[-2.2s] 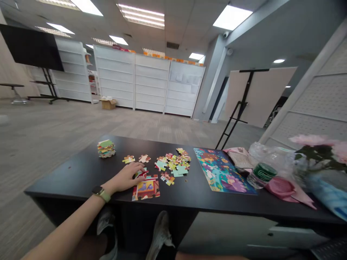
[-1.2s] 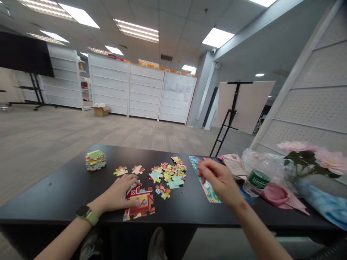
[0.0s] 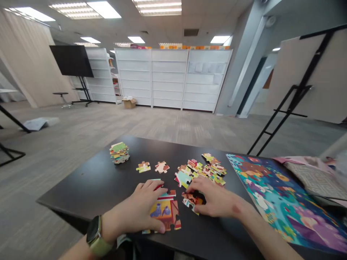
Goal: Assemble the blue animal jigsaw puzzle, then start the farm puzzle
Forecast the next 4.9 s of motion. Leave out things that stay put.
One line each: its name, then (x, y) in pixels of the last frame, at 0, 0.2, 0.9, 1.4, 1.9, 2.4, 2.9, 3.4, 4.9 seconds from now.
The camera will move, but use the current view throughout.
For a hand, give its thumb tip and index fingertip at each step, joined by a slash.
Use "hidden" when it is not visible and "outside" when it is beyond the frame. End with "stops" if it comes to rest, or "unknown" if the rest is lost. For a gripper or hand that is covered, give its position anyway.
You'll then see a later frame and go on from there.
farmer puzzle piece: (191, 201) (187, 202) (178, 203) (178, 203) (177, 204) (173, 214) (170, 215) (172, 220) (172, 220)
left hand: (165, 234)/(169, 193) (159, 233)/(164, 193) (162, 239)/(168, 195) (163, 237)/(173, 201) (161, 236)/(172, 197) (160, 229)/(168, 195) (159, 229)/(168, 195) (155, 226)/(169, 197) (148, 231)/(167, 202)
right hand: (195, 209)/(189, 196) (190, 213)/(181, 197) (180, 209)/(175, 208) (180, 209)/(174, 210) (182, 209)/(176, 209) (181, 223)/(173, 223) (179, 224)/(170, 224) (206, 167)/(200, 159) (184, 194)/(173, 193)

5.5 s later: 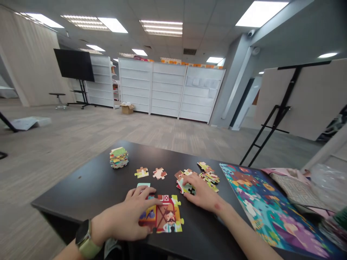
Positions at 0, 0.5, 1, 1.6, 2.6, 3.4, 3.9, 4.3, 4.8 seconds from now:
partly assembled red barn puzzle: (150, 214) (151, 217) (154, 218) (154, 218) (154, 218) (154, 218) (153, 221) (166, 222) (168, 221)
farmer puzzle piece: (170, 220) (170, 229) (172, 234) (172, 234) (172, 234) (172, 234) (173, 230) (185, 226) (185, 227)
barn window puzzle piece: (168, 199) (169, 204) (170, 206) (170, 206) hidden hidden (170, 204) (179, 203) (179, 203)
pale blue sky and roof edge puzzle piece: (183, 186) (180, 188) (172, 194) (171, 194) (170, 193) (170, 193) (170, 193) (171, 192) (175, 191)
barn roof and hay puzzle piece: hidden hidden hidden hidden (207, 190) (179, 185) (178, 185) (176, 187) (181, 185)
left hand: (144, 233)/(162, 205) (144, 240)/(164, 212) (144, 241)/(166, 212) (140, 239)/(166, 212) (175, 230)/(181, 213) (171, 234)/(171, 212) (147, 232)/(156, 188) (164, 232)/(166, 192) (177, 225)/(180, 200)
right hand: (187, 194)/(184, 188) (186, 194)/(181, 191) (177, 200)/(173, 203) (179, 202)/(173, 203) (218, 201)/(206, 187) (180, 186)/(181, 180) (180, 183)/(175, 183) (179, 193)/(173, 183) (184, 188)/(177, 182)

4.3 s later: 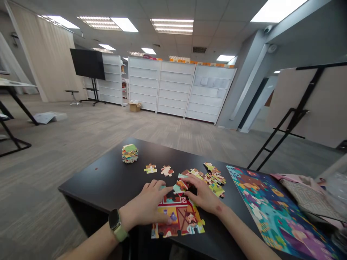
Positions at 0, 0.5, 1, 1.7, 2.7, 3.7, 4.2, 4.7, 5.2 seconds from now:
partly assembled red barn puzzle: (173, 215) (176, 215) (174, 216) (174, 216) (174, 216) (174, 216) (174, 218) (170, 215) (170, 205)
farmer puzzle piece: (191, 222) (191, 222) (191, 223) (191, 223) (191, 223) (191, 223) (191, 223) (186, 224) (181, 216)
barn window puzzle piece: (185, 200) (186, 200) (185, 200) (185, 200) (185, 200) (185, 200) (184, 202) (182, 202) (179, 196)
barn roof and hay puzzle piece: (183, 185) (188, 184) (189, 184) (188, 181) (173, 192) (171, 192) (172, 195) (169, 194) (169, 187)
left hand: (172, 225)/(174, 189) (184, 219)/(187, 197) (181, 203)/(182, 197) (179, 193)/(183, 188) (156, 173)/(160, 175) (174, 192)/(181, 185) (174, 198)/(175, 196) (171, 196)/(175, 191) (176, 211)/(181, 195)
right hand: (186, 191)/(180, 181) (191, 186)/(184, 180) (196, 192)/(183, 180) (193, 187)/(184, 178) (178, 190)/(175, 184) (187, 195)/(184, 191) (189, 197)/(183, 199) (189, 194)/(181, 194) (196, 185)/(191, 182)

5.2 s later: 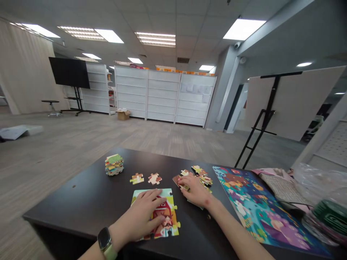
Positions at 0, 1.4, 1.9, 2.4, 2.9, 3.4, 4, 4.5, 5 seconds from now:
partly assembled red barn puzzle: (156, 214) (151, 209) (151, 211) (147, 204) (139, 199) (144, 198) (147, 194) (148, 193) (145, 192)
farmer puzzle piece: (168, 225) (167, 215) (166, 217) (159, 208) (158, 206) (156, 203) hidden hidden hidden
barn window puzzle piece: (166, 203) (163, 196) (164, 197) (157, 192) (155, 190) (153, 188) (152, 184) stops
pale blue sky and roof edge puzzle piece: (166, 193) (162, 187) (163, 188) (157, 184) (156, 182) (152, 181) (149, 177) stops
barn roof and hay puzzle piece: (155, 195) (150, 194) (153, 195) (148, 193) (142, 189) (142, 188) hidden hidden (141, 182)
brown pig puzzle piece: (178, 181) (179, 197) (179, 194) (179, 194) hidden hidden hidden hidden hidden
green sheep puzzle piece: hidden hidden (198, 168) (198, 168) (193, 166) (187, 167) (131, 226) (132, 225) (136, 224)
left hand: (163, 220)/(168, 202) (151, 181)/(152, 175) (158, 180)/(159, 176) (156, 207)/(156, 185) (178, 221)/(184, 199) (141, 209)/(148, 188) (149, 200)/(149, 184) (149, 199)/(149, 184) (137, 219)/(148, 188)
right hand: (184, 190)/(179, 187) (186, 194)/(179, 198) (191, 178)/(185, 178) (186, 182)/(183, 174) (194, 172)/(191, 164) (187, 172)/(188, 167) (134, 239)/(132, 226) (136, 236)/(131, 227) (156, 212)/(141, 210)

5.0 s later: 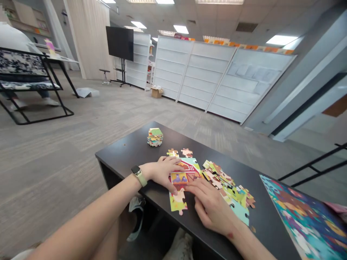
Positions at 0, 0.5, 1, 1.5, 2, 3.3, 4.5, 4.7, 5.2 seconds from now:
partly assembled red barn puzzle: (184, 174) (183, 172) (186, 172) (185, 171) (185, 171) (185, 171) (186, 180) stops
green sheep puzzle piece: (178, 201) (178, 194) (179, 193) (177, 191) (177, 191) (177, 191) (177, 198) stops
white fence puzzle piece: (223, 200) (223, 200) (219, 198) (203, 203) (203, 203) hidden hidden hidden hidden
green and brown puzzle piece: hidden hidden hidden hidden (210, 185) (190, 206) (191, 198) stops
left hand: (178, 197)/(187, 171) (176, 189)/(185, 166) (189, 175)/(188, 172) (187, 176)/(189, 172) (186, 176)/(188, 172) (186, 183)/(188, 171) (188, 190)/(189, 176) (188, 190)/(188, 177) (191, 173)/(192, 178)
right hand: (199, 200)/(184, 191) (238, 195)/(223, 190) (230, 207)/(218, 194) (216, 199)/(209, 191) (219, 192)/(218, 192) (204, 217)/(196, 211) (201, 204)/(194, 205) (201, 205)/(193, 205) (201, 207)/(191, 203)

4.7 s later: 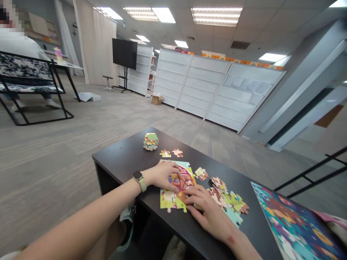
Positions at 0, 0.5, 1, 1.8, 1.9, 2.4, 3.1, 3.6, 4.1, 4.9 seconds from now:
green sheep puzzle piece: (168, 200) (168, 200) (168, 200) (167, 198) (167, 196) stops
white fence puzzle piece: hidden hidden hidden (200, 202) (200, 202) (203, 215) (203, 215) (203, 215) (203, 215) hidden
green and brown puzzle piece: (182, 201) (181, 201) (181, 201) (181, 197) (180, 195) stops
left hand: (179, 193)/(180, 180) (182, 176)/(183, 181) (178, 196)/(181, 180) (178, 192)/(180, 180) (177, 189)/(179, 179) (176, 187)/(180, 178) (176, 187)/(179, 177) (176, 187)/(180, 178) (179, 187)/(182, 179) (231, 224)/(236, 221)
right hand: (190, 206)/(182, 206) (189, 208)/(180, 205) (190, 209)/(179, 200) (211, 202)/(202, 197) (207, 206)/(200, 198) (213, 204)/(205, 195) (218, 182)/(222, 171) (217, 190)/(215, 183) (226, 182)/(220, 172) outside

